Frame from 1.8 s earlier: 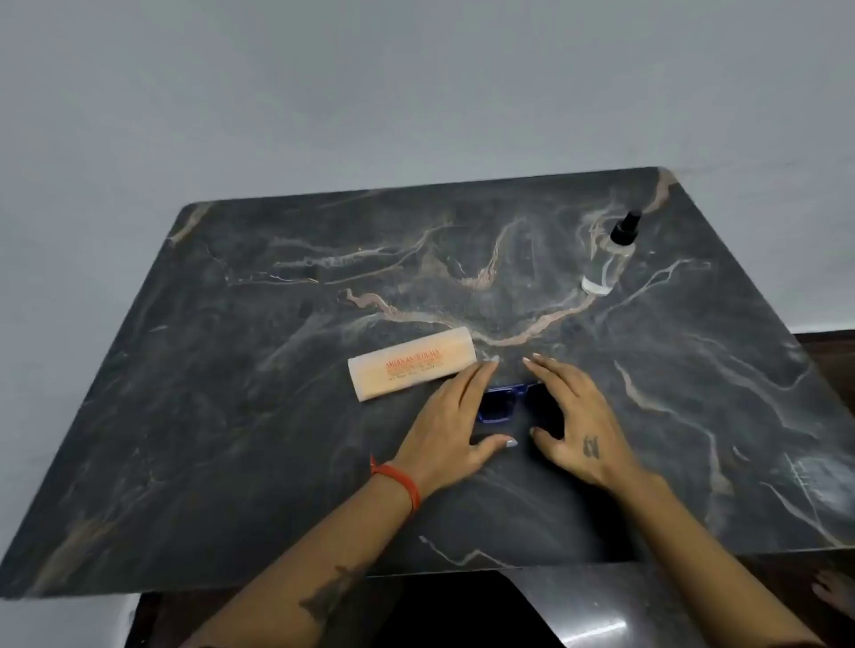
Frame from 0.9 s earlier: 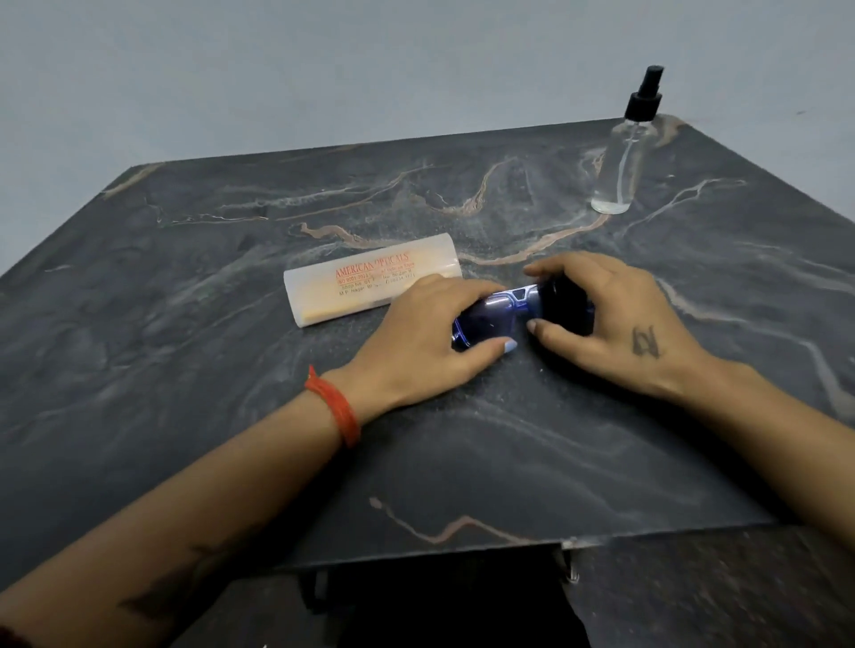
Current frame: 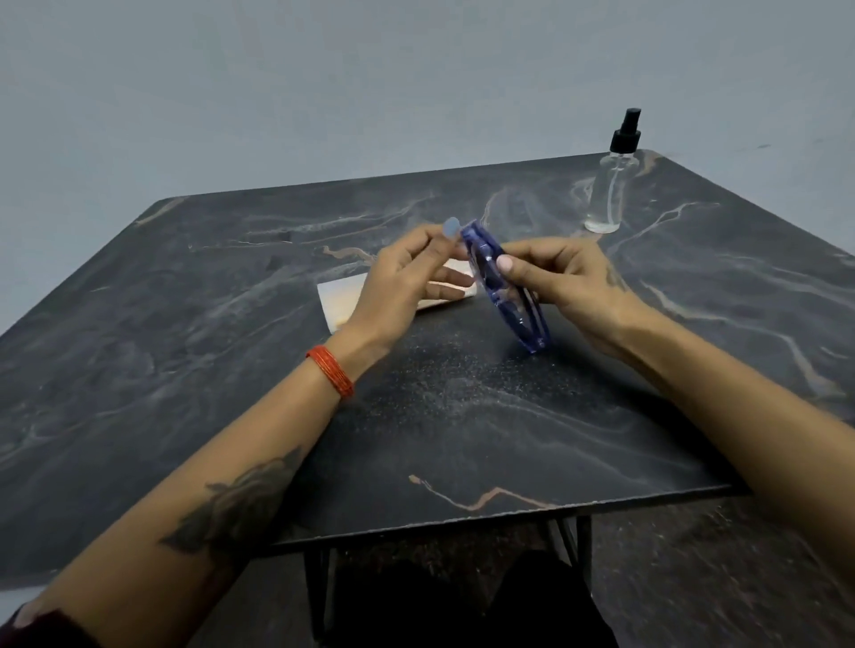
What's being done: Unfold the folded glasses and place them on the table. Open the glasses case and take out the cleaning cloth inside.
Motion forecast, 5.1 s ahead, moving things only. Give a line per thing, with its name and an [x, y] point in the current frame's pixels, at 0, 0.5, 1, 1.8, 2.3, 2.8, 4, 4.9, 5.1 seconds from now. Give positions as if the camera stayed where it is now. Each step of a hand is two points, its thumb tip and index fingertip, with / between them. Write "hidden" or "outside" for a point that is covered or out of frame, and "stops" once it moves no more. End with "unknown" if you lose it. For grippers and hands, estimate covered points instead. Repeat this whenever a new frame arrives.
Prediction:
blue-framed sunglasses: [506, 289] [506, 328] [491, 310] [490, 313] [517, 327] [533, 320] stops
left hand: [455, 226]/[473, 243] [476, 301]/[468, 305] [450, 288]/[450, 295] [432, 324]/[448, 291] [458, 341]/[457, 318] [476, 327]/[478, 295] [445, 326]/[433, 283] [366, 324]/[351, 264] [349, 324]/[339, 271]
right hand: [499, 262]/[481, 252] [481, 293]/[472, 301] [532, 306]/[497, 293] [557, 293]/[554, 260] [579, 303]/[582, 270] [598, 301]/[601, 273] [563, 316]/[592, 308] [385, 312]/[363, 247] [382, 306]/[356, 257]

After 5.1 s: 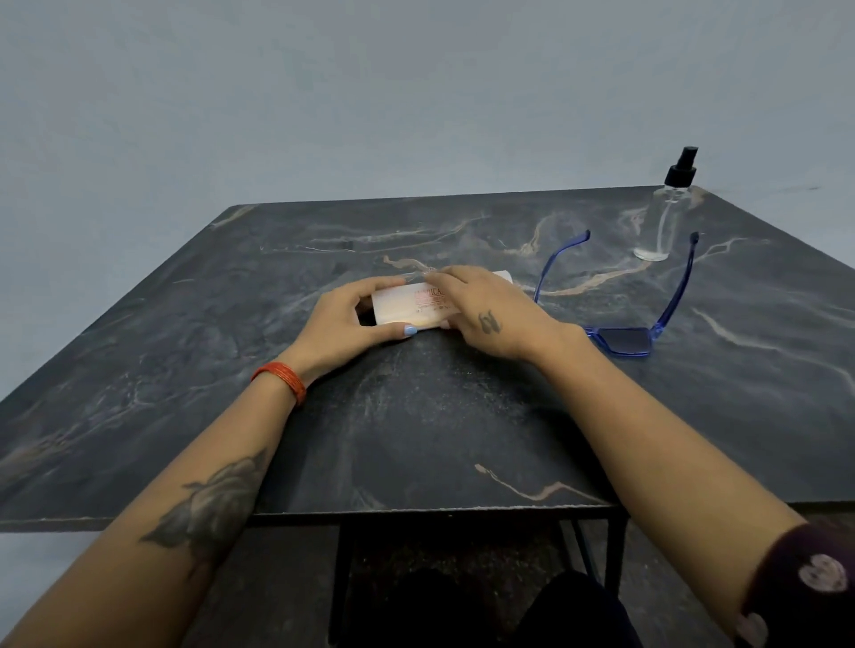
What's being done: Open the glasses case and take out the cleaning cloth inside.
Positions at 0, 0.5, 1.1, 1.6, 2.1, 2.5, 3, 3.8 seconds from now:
translucent white glasses case: [441, 301] [425, 304] [426, 306] [426, 303] [424, 298] [427, 294] [425, 294] [429, 306]
yellow cleaning cloth: hidden hidden hidden [417, 317] [417, 317] [417, 317] [418, 319] [399, 285]
left hand: [414, 326]/[407, 278] [402, 330]/[395, 288] [401, 331]/[394, 289] [404, 343]/[385, 260] [410, 342]/[397, 245] [409, 346]/[394, 244] [408, 346]/[393, 247] [409, 341]/[396, 263]
right hand: [444, 313]/[423, 266] [432, 311]/[400, 278] [437, 306]/[399, 272] [448, 270]/[408, 245] [437, 251]/[435, 233] [430, 295]/[414, 292] [424, 296]/[410, 296] [420, 264]/[429, 262]

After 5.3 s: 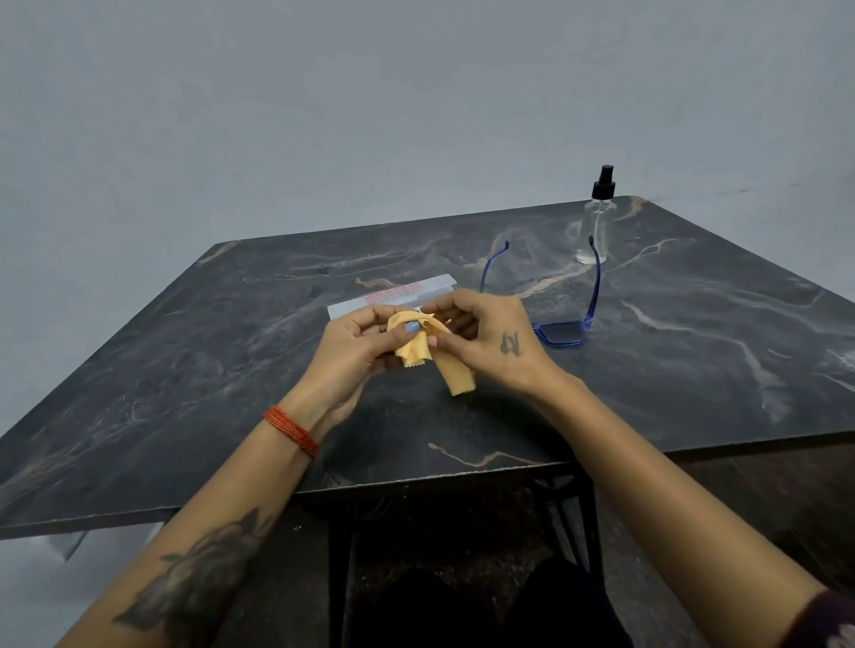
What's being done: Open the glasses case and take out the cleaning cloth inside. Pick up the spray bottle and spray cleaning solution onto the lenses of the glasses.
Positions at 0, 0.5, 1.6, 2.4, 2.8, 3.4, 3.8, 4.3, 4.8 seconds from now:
yellow cleaning cloth: [430, 345] [494, 354] [508, 379] stops
clear spray bottle with black nozzle: [597, 219] [597, 219] [597, 219] [597, 219] [603, 217] [690, 247] [659, 283] [641, 310] [639, 309]
left hand: [417, 332]/[420, 319] [454, 357]/[469, 346] [663, 337]/[664, 310] [604, 219]/[565, 216] [602, 225]/[584, 224] [676, 256]/[662, 243] [616, 316]/[621, 303] [483, 322]/[465, 282] [489, 322]/[488, 305]
right hand: [426, 339]/[422, 311] [534, 350]/[530, 329] [666, 331]/[651, 316] [610, 214]/[637, 187] [597, 229]/[607, 209] [674, 253]/[696, 228] [644, 284]/[669, 262] [628, 295]/[637, 280] [634, 304]/[642, 253]

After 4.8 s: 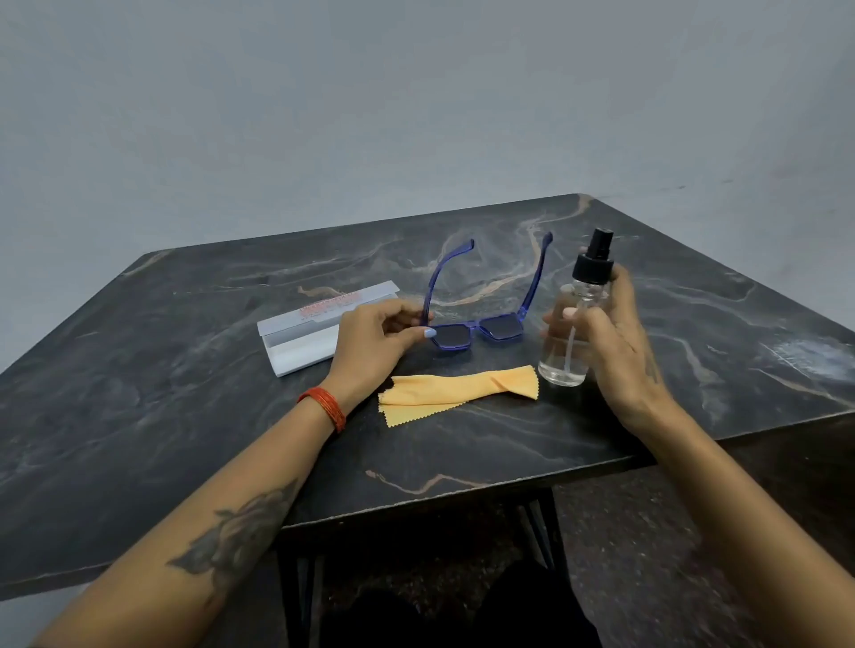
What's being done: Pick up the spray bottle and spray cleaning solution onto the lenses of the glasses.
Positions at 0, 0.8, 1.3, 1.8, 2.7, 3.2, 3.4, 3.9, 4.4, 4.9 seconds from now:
blue-framed sunglasses: [476, 326] [454, 282] [459, 282] [464, 272] [455, 272] [456, 275] [455, 273] [451, 280] [449, 286] [450, 290]
clear spray bottle with black nozzle: [578, 313] [519, 310] [518, 312] [497, 317] [536, 308] [532, 309] [534, 305] [555, 267] [563, 276] [555, 270]
left hand: [432, 330]/[431, 312] [411, 298]/[403, 278] [413, 300]/[408, 282] [408, 295]/[407, 279] [403, 295]/[404, 277] [404, 296]/[405, 279] [404, 297]/[403, 279] [400, 300]/[401, 284] stops
right hand: [572, 308]/[578, 255] [494, 256]/[473, 222] [488, 314]/[479, 226] [480, 326]/[447, 259] [511, 299]/[509, 234] [508, 299]/[506, 236] [509, 292]/[515, 224] [534, 267]/[572, 197] [521, 277]/[572, 220] [471, 303]/[480, 281]

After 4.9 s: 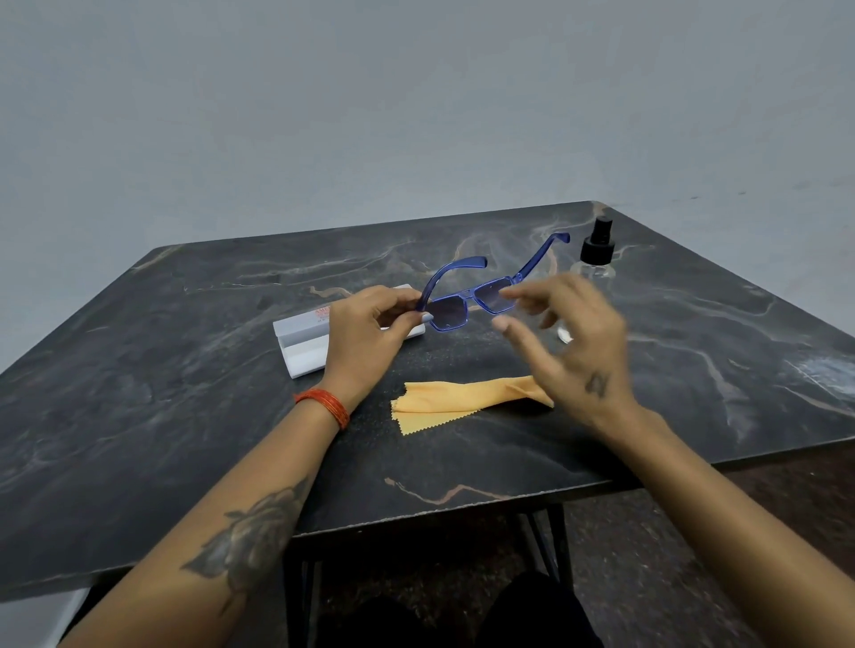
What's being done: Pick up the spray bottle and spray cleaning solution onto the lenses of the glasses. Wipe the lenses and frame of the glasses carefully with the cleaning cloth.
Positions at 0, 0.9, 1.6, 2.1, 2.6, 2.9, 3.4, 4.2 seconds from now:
yellow cleaning cloth: [468, 398] [474, 325] [483, 296] [462, 296] [469, 302] [462, 302] [465, 305] [461, 319]
right hand: [497, 311]/[505, 288] [467, 302]/[471, 296] [489, 289]/[504, 271] [475, 295]/[457, 282] [470, 296]/[474, 270] [470, 308]/[458, 283] [480, 298]/[470, 283] [485, 336]/[460, 324]

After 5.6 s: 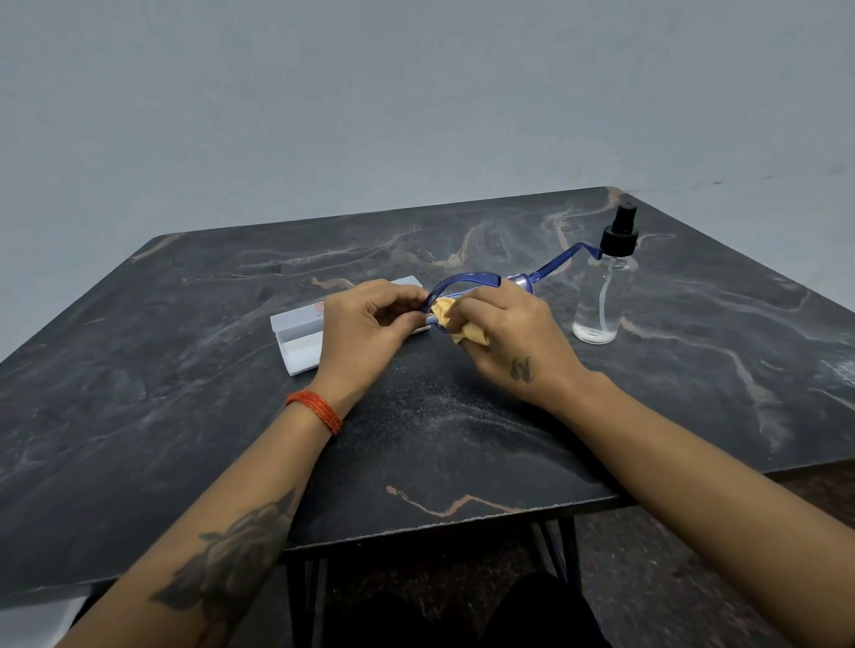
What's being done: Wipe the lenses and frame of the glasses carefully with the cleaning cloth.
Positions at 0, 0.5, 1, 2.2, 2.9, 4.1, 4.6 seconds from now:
right hand: [460, 333]/[459, 324] [452, 329]/[443, 311] [461, 331]/[454, 328] [450, 336]/[449, 330] [464, 337]/[437, 326] [477, 323]/[445, 302] [474, 339]/[451, 332]

